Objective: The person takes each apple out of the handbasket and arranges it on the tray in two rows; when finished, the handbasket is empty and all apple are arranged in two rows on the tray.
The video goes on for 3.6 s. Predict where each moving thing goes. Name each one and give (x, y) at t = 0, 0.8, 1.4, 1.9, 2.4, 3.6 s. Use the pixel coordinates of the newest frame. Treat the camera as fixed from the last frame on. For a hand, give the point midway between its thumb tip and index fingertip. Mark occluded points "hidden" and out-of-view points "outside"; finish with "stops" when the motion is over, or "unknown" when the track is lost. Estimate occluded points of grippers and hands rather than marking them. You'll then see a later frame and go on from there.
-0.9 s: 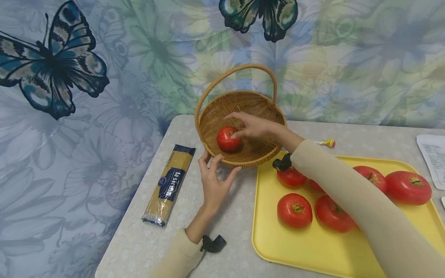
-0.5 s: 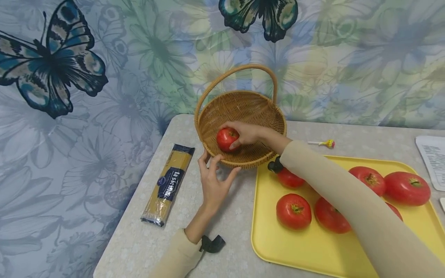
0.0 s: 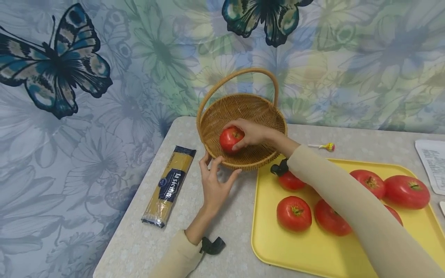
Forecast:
red apple: (232, 139) (339, 152) (389, 197) (426, 231) stops
right hand: (223, 140) (329, 154) unknown

